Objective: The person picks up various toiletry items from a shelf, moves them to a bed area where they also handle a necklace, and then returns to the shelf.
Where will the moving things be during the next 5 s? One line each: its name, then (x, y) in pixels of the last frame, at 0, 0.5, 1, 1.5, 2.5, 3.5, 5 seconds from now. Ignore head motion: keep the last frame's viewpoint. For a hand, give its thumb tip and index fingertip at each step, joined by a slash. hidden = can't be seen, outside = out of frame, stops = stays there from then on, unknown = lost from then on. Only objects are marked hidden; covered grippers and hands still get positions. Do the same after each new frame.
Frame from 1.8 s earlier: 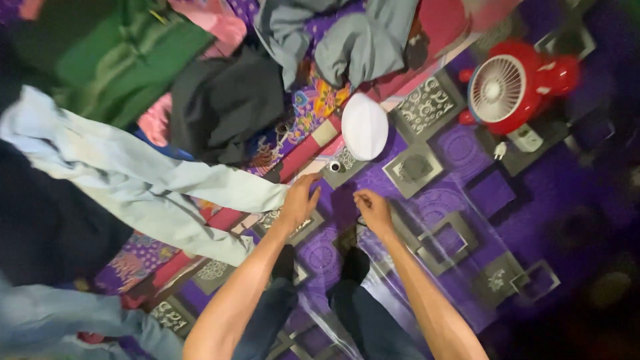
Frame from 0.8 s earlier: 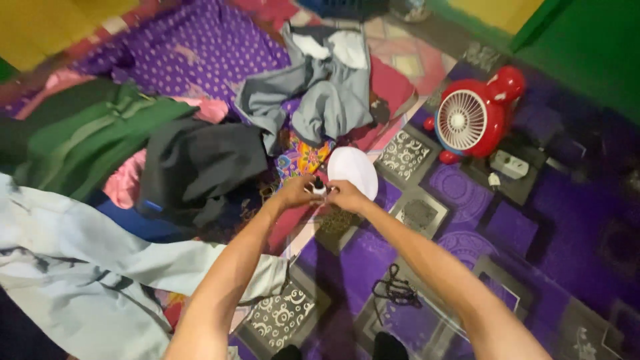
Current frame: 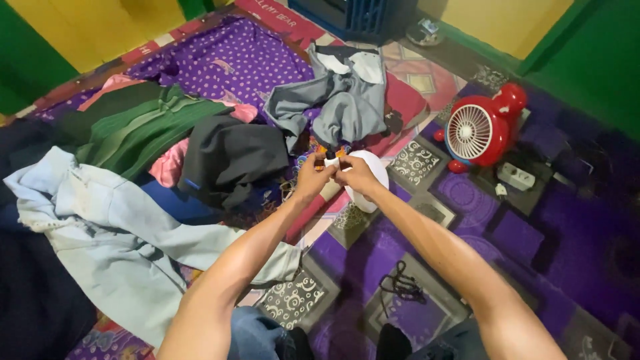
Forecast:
small white bottle with black cap: (331, 161) (340, 164) (340, 166) (339, 169) (336, 170) (340, 171) (340, 180)
left hand: (334, 167)/(325, 156) (334, 167)/(334, 160) (338, 168)/(332, 162) (332, 172)/(329, 164) (337, 176)/(331, 169) (340, 180)/(336, 172) (332, 183)/(333, 174)
right hand: (332, 175)/(331, 165) (347, 173)/(345, 164) (341, 174)/(345, 165) (342, 176)/(345, 167) (339, 180)/(343, 171) (338, 184)/(341, 174) (338, 190)/(340, 180)

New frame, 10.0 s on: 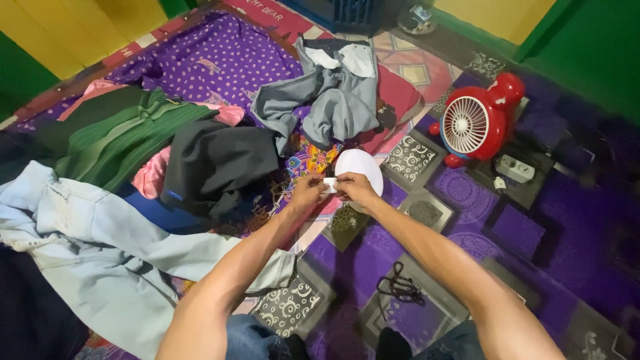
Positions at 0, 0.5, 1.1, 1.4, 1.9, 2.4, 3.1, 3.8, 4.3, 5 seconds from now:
small white bottle with black cap: (330, 183) (324, 173) (319, 133) (330, 53) hidden hidden hidden hidden hidden hidden
left hand: (329, 185)/(326, 177) (319, 173)/(317, 170) (316, 136)/(311, 129) (330, 59)/(317, 53) unknown
right hand: (336, 186)/(336, 180) (326, 176)/(329, 168) (327, 140)/(328, 131) (340, 59)/(339, 53) unknown

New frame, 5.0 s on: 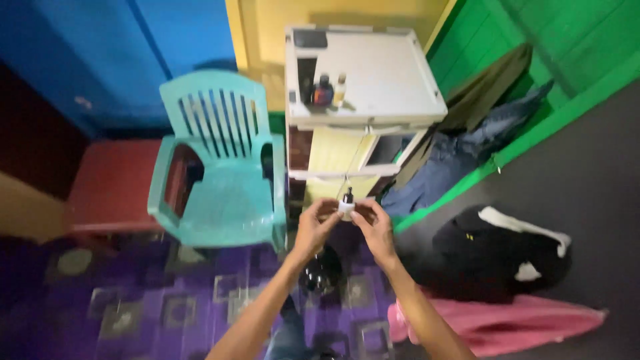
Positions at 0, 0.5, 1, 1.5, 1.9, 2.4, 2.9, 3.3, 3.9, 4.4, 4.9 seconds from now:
small white bottle with black cap: (346, 207) (356, 137) (364, 93) (355, 90) stops
left hand: (343, 213)/(339, 203) (349, 142)/(349, 131) (360, 102)/(359, 90) (360, 103)/(353, 91) (361, 106)/(354, 93) (361, 105)/(353, 92) (359, 104)/(351, 93) (359, 104)/(351, 93) (359, 104)/(351, 92) (358, 101)/(354, 89) (328, 131)/(322, 121)
right hand: (350, 212)/(353, 204) (355, 146)/(365, 135) (363, 105)/(367, 92) (357, 99)/(356, 86) (359, 97)/(356, 82) (361, 98)/(358, 83) (360, 96)/(357, 83) (359, 97)/(356, 84) (357, 99)/(356, 86) (360, 93)/(363, 77) (356, 98)/(355, 90)

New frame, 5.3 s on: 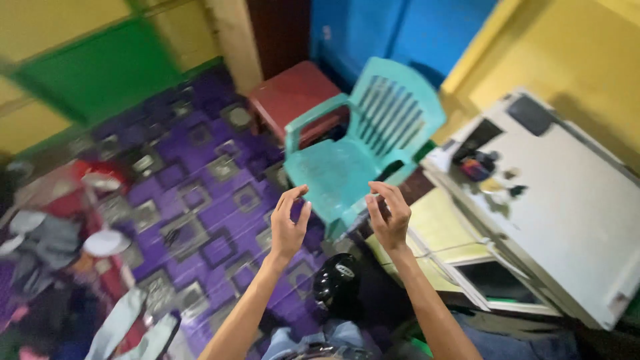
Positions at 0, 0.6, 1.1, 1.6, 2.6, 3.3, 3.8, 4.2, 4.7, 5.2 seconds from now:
left hand: (308, 203)/(307, 188) (146, 263)/(138, 249) (78, 297)/(69, 285) (41, 258)/(36, 247) outside (2, 240)/(0, 235) (92, 239)/(91, 236) (134, 238)/(133, 236) (166, 241)/(165, 238) (164, 241)/(163, 235)
right hand: (369, 194)/(370, 186) (194, 242)/(192, 237) (121, 259)/(117, 258) (108, 218)/(103, 218) (52, 190)/(48, 192) (44, 209)/(41, 211) (110, 217)/(108, 218) (141, 225)/(141, 226) (167, 236)/(167, 237) (166, 233)/(165, 232)

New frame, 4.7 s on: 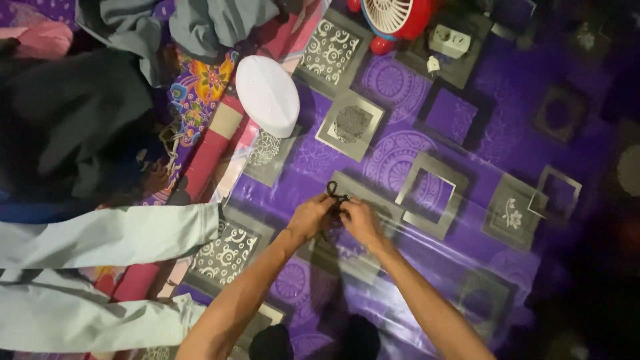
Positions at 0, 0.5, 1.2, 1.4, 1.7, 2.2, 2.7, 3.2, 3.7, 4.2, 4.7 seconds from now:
dark beaded necklace: (333, 205) (334, 204) (346, 151) (340, 142) (340, 148) (326, 166) (364, 205) (348, 199) (345, 173) (333, 154) (340, 152)
left hand: (332, 215)/(335, 204) (328, 206)/(336, 193) (296, 124)/(296, 118) (261, 121)/(260, 117) (260, 128)/(260, 124) (273, 144)/(272, 137) (353, 189)/(354, 174) (350, 187)/(352, 174) (295, 145)/(299, 139) (256, 134)/(259, 129) (265, 136)/(263, 131)
right hand: (342, 214)/(340, 211) (347, 204)/(347, 199) (388, 172)/(389, 157) (411, 162)/(414, 149) (413, 169)/(414, 157) (386, 172)/(384, 159) (357, 179)/(355, 164) (358, 186)/(354, 174) (392, 180)/(395, 168) (408, 178)/(416, 174) (410, 182)/(419, 163)

